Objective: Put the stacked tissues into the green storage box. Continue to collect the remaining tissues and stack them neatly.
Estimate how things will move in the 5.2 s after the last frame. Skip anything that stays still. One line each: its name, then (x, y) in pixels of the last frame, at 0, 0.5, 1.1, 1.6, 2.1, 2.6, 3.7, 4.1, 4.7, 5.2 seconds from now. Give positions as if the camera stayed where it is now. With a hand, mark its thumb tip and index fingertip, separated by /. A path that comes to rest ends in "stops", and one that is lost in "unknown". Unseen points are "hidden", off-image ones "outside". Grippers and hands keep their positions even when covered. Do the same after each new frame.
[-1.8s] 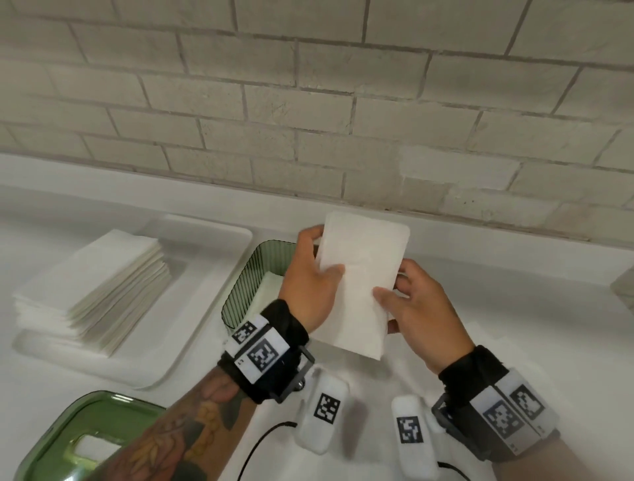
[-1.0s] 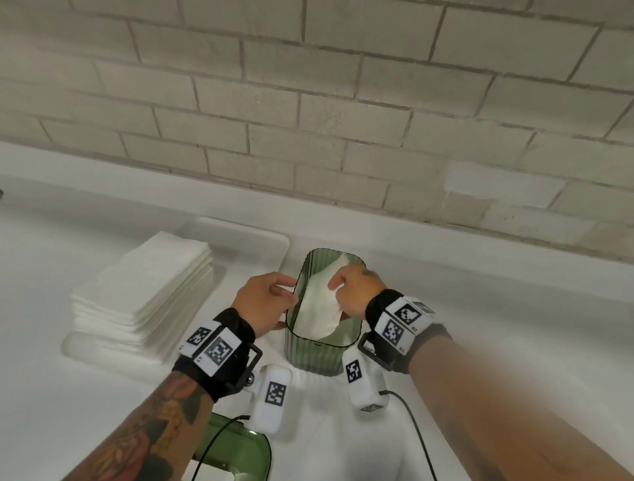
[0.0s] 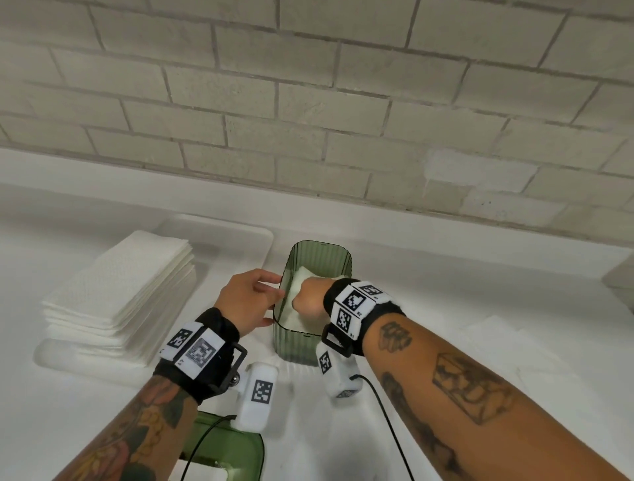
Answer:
stack of white tissues: (299, 300) (332, 306) stops
bundle of folded white tissues: hidden hidden hidden (448, 338) (458, 344) (462, 348) (493, 326) (494, 331) (524, 345) (497, 353)
white tissue: hidden hidden hidden hidden (531, 376) (531, 376) outside (556, 342) hidden hidden
left hand: (280, 292)/(282, 281) (365, 269)/(371, 261) (427, 362)/(404, 324) (458, 331)/(415, 287) (453, 333)/(446, 317) (458, 336)/(455, 323) (480, 302)/(488, 300) (502, 300)/(518, 301) (506, 313)/(515, 312) (498, 331)/(496, 318)
right hand: (299, 297)/(305, 309) (447, 268)/(438, 273) (457, 337)/(454, 342) (456, 310)/(449, 329) (510, 341)/(505, 334) (535, 371)/(542, 350) (617, 294)/(613, 282) (536, 295)/(536, 292) (526, 294)/(527, 291) (507, 325)/(493, 317)

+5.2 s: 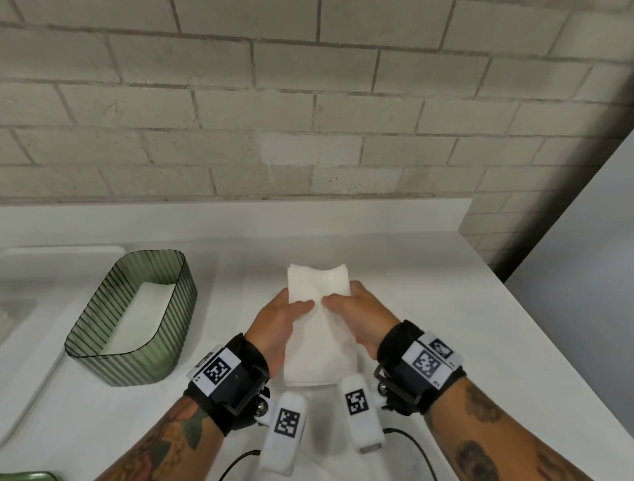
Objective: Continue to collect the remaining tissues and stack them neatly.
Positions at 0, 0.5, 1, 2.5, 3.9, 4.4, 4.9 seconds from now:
bundle of folded white tissues: (319, 325) (279, 326) (282, 328) (291, 313) (291, 324) (312, 363) (313, 330)
white tissue: hidden hidden hidden hidden (371, 311) (297, 286) hidden
left hand: (313, 304)/(318, 291) (269, 315)/(271, 298) (272, 318)/(276, 302) (268, 293)/(287, 298) (270, 297)/(283, 300) (275, 292)/(299, 297) (277, 291)/(315, 298)
right hand: (317, 297)/(326, 290) (369, 306)/(394, 292) (362, 323)/(383, 297) (313, 301)/(311, 294) (381, 315)/(407, 296) (319, 286)/(322, 274) (331, 319)/(336, 307)

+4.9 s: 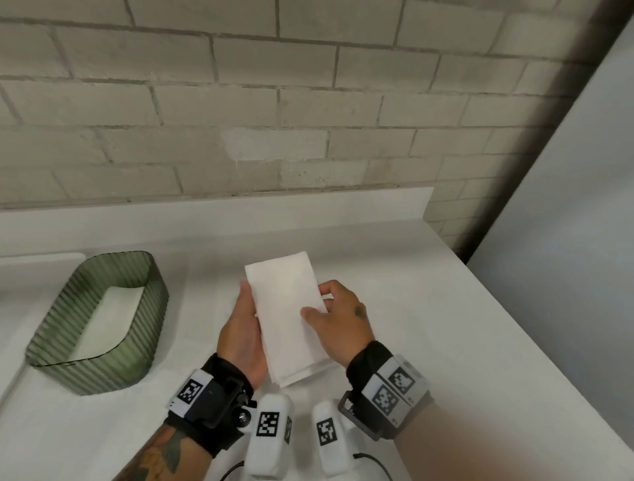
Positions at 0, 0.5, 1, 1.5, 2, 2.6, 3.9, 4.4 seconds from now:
bundle of folded white tissues: (288, 317) (298, 322) (274, 327) (254, 340) (269, 305) (285, 315) (253, 308) (186, 324)
white tissue: hidden (416, 397) (416, 397) (353, 329) hidden hidden hidden hidden
left hand: (250, 282)/(289, 287) (290, 304)/(295, 298) (263, 310)/(271, 303) (232, 314)/(245, 315) (251, 315)/(277, 327) (264, 292)/(276, 282) (242, 311)/(240, 289) (175, 322)/(178, 306)
right hand: (305, 305)/(309, 293) (394, 343)/(400, 337) (352, 388)/(356, 382) (359, 307)/(368, 314) (262, 359)/(256, 351) (298, 305)/(300, 284) (289, 315)/(272, 294) (277, 378)/(259, 360)

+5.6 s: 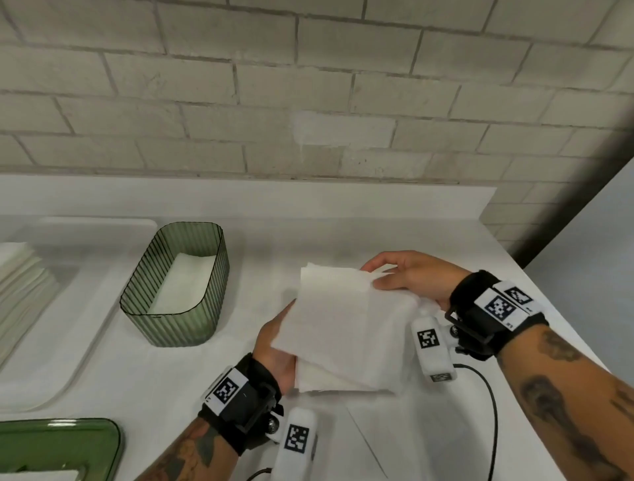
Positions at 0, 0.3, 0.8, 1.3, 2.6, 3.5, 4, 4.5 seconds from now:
bundle of folded white tissues: (327, 342) (331, 338) (313, 323) (310, 341) (323, 288) (299, 300) (292, 312) (294, 316)
unfolded white tissue: (349, 327) (367, 340) (353, 322) (347, 338) hidden hidden hidden hidden
white tissue: (394, 431) (394, 431) (394, 431) (394, 431) (394, 431) (394, 431) (375, 392) (375, 352)
left hand: (307, 307)/(324, 312) (299, 292)/(325, 310) (299, 303)/(307, 300) (297, 321)/(301, 321) (308, 295)/(302, 270) (288, 294)/(288, 280) (280, 303)/(280, 288) (279, 308)/(278, 291)
right hand: (373, 285)/(362, 278) (369, 291)/(361, 281) (377, 316)/(377, 296) (366, 311)/(374, 314) (344, 297)/(328, 267) (372, 376)/(388, 340) (381, 350)/(387, 339) (395, 309)/(394, 311)

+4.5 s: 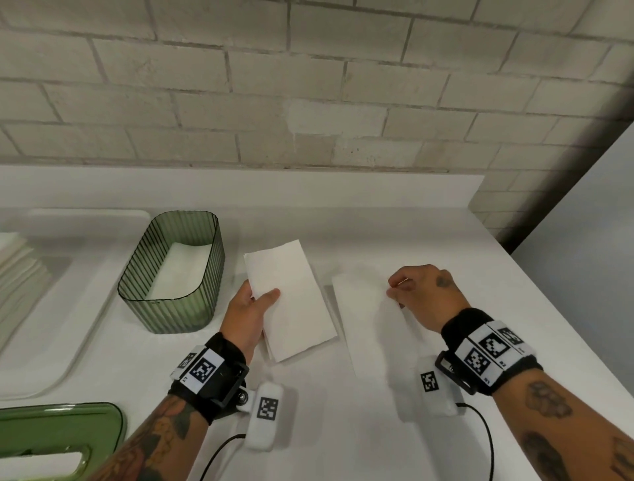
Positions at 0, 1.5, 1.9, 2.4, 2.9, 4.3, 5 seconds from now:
bundle of folded white tissues: (290, 300) (330, 269) (322, 280) (312, 296) (309, 303) (330, 298) (308, 286)
left hand: (276, 292)/(274, 276) (315, 272)/(306, 247) (310, 275)/(305, 258) (303, 288)/(297, 277) (298, 297)/(295, 285) (314, 283)/(324, 274) (304, 283)/(294, 263)
right hand: (388, 291)/(387, 292) (349, 282)/(339, 243) (360, 272)/(352, 253) (393, 316)/(424, 300) (397, 317)/(409, 297) (342, 293)/(339, 277) (325, 277)/(325, 261)

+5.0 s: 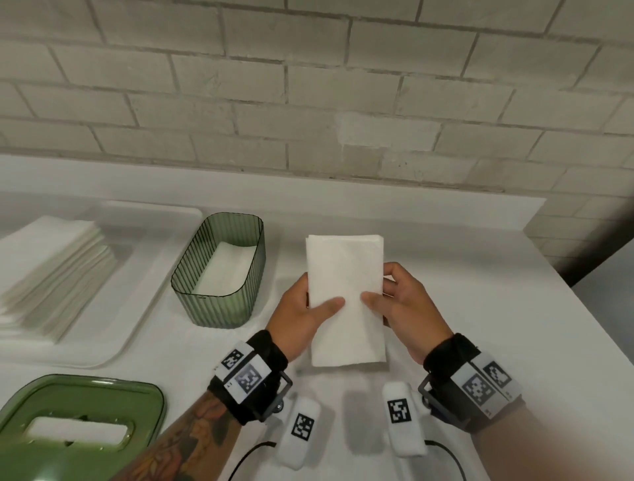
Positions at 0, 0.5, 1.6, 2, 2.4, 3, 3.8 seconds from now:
bundle of folded white tissues: (346, 300) (199, 304) (270, 346) (289, 340) (292, 340) (308, 330) (330, 333)
white tissue: hidden (265, 410) (352, 326) (374, 351) (380, 351) (363, 323) (333, 330)
left hand: (343, 296)/(334, 274) (193, 303)/(187, 285) (262, 340)/(262, 324) (284, 335)/(281, 317) (285, 334)/(286, 313) (296, 309)/(305, 298) (315, 317)/(324, 306)
right hand: (364, 292)/(366, 276) (262, 382)/(250, 371) (370, 323)/(377, 311) (391, 335)/(385, 305) (387, 339)/(393, 327) (381, 286)/(375, 282) (348, 290)/(348, 295)

